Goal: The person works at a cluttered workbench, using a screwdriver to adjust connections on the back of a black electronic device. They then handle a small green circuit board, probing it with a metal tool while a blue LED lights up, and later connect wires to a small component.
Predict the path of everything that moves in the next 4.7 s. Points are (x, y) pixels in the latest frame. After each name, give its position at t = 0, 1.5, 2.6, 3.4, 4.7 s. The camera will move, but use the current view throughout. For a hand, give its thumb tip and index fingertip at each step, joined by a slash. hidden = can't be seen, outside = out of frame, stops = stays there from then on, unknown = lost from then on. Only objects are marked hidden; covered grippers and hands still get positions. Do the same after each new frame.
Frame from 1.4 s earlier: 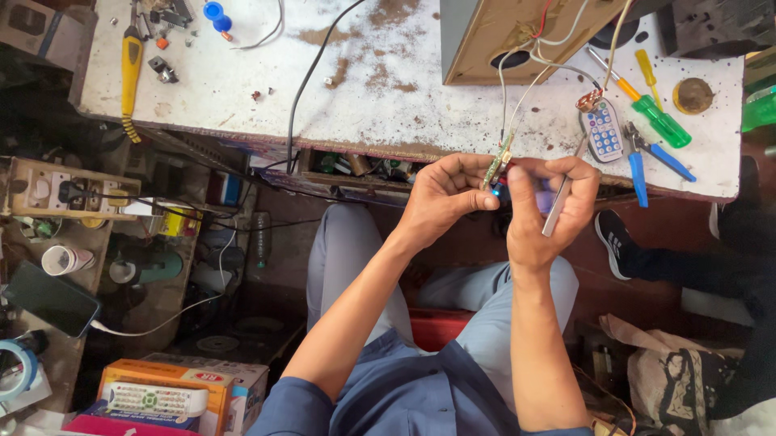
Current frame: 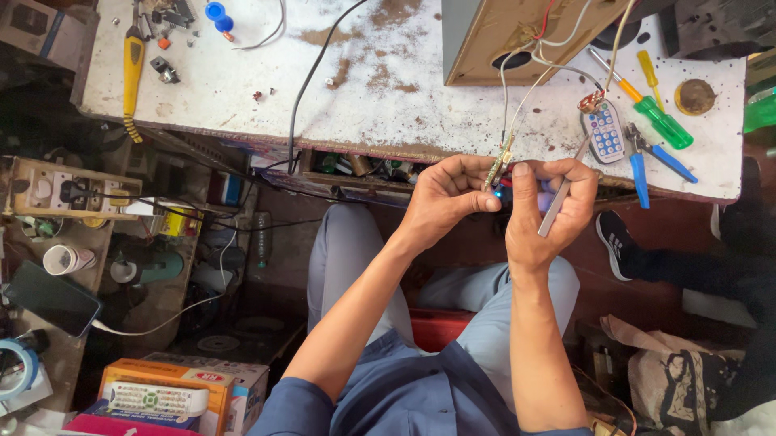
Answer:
metal tweezers: (559, 199) (560, 199) (559, 198) (560, 198) (571, 214)
left hand: (494, 201)/(496, 163) (494, 200)/(496, 163) (495, 201)/(496, 164) (495, 201)/(496, 164) (489, 188)/(479, 146)
right hand: (519, 166)/(549, 170) (524, 167)/(549, 170) (519, 168)/(546, 171) (523, 169)/(547, 171) (557, 187)/(558, 187)

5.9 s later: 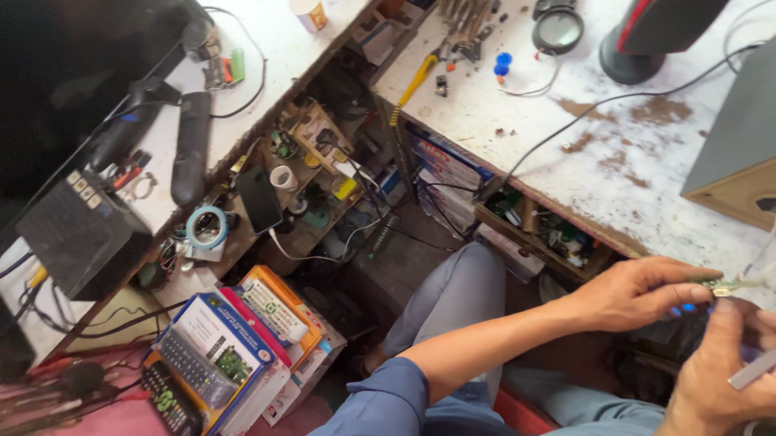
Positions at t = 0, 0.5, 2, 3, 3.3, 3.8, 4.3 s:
small green circuit board: (721, 288) (728, 290) (722, 296) (706, 303) stops
left hand: (700, 297)/(711, 281) (701, 301)/(708, 288) (701, 306)/(710, 290) (681, 312)/(695, 294) stops
right hand: (723, 316)/(734, 316) (721, 321)/(726, 318) (745, 323)/(764, 330) (735, 324)/(751, 334) (729, 320)/(752, 336) (739, 322)/(748, 340) (737, 323)/(751, 337)

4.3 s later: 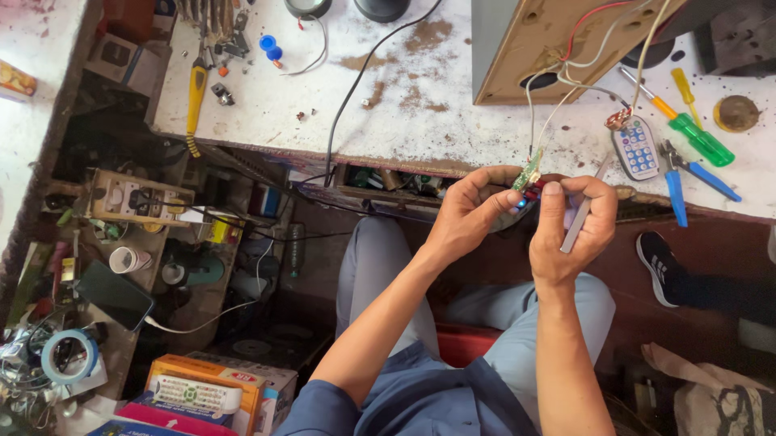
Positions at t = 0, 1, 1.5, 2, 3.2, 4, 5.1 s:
metal tweezers: (581, 216) (583, 218) (572, 223) (577, 218) (629, 142) (636, 110) (636, 110)
small wired potentiometer: (618, 119) (618, 119) (618, 119) (618, 119) (618, 119) (643, 140) (621, 143)
left hand: (516, 197)/(521, 174) (515, 196)/(521, 175) (508, 195)/(517, 173) (512, 198)/(518, 177) (609, 143)/(607, 118) (634, 131)/(640, 138) (609, 148)/(619, 131)
right hand: (551, 183)/(565, 189) (554, 184)/(568, 189) (541, 185)/(565, 185) (552, 189)/(566, 188) (648, 144)/(635, 110) (637, 159)/(645, 153) (636, 159)/(636, 148)

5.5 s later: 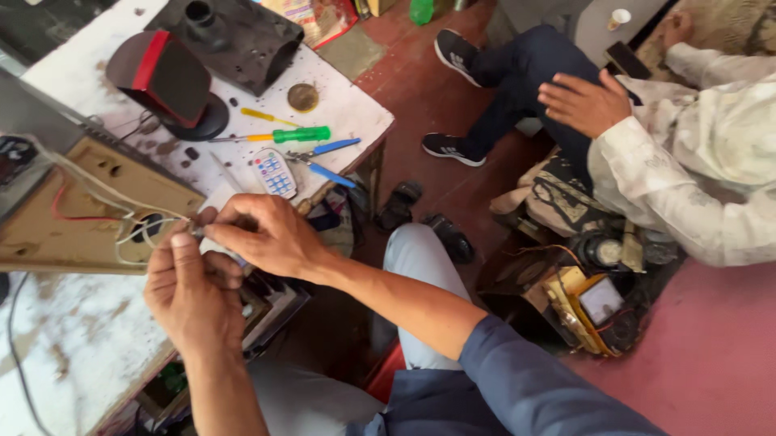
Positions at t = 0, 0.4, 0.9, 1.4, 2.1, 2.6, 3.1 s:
small wired potentiometer: (196, 229) (182, 233) (174, 233) (173, 234) (185, 231) (227, 219) (229, 212)
left hand: (177, 238)/(190, 224) (170, 241)/(186, 238) (159, 239)/(181, 233) (160, 242)/(179, 235) (167, 235)/(185, 228) (191, 230)/(209, 211) (187, 226)/(208, 207)
right hand: (215, 234)/(221, 238) (203, 245)/(211, 233) (201, 245)/(204, 236) (197, 244)/(201, 237) (206, 241)/(206, 232) (222, 222)/(221, 229) (234, 208)/(243, 223)

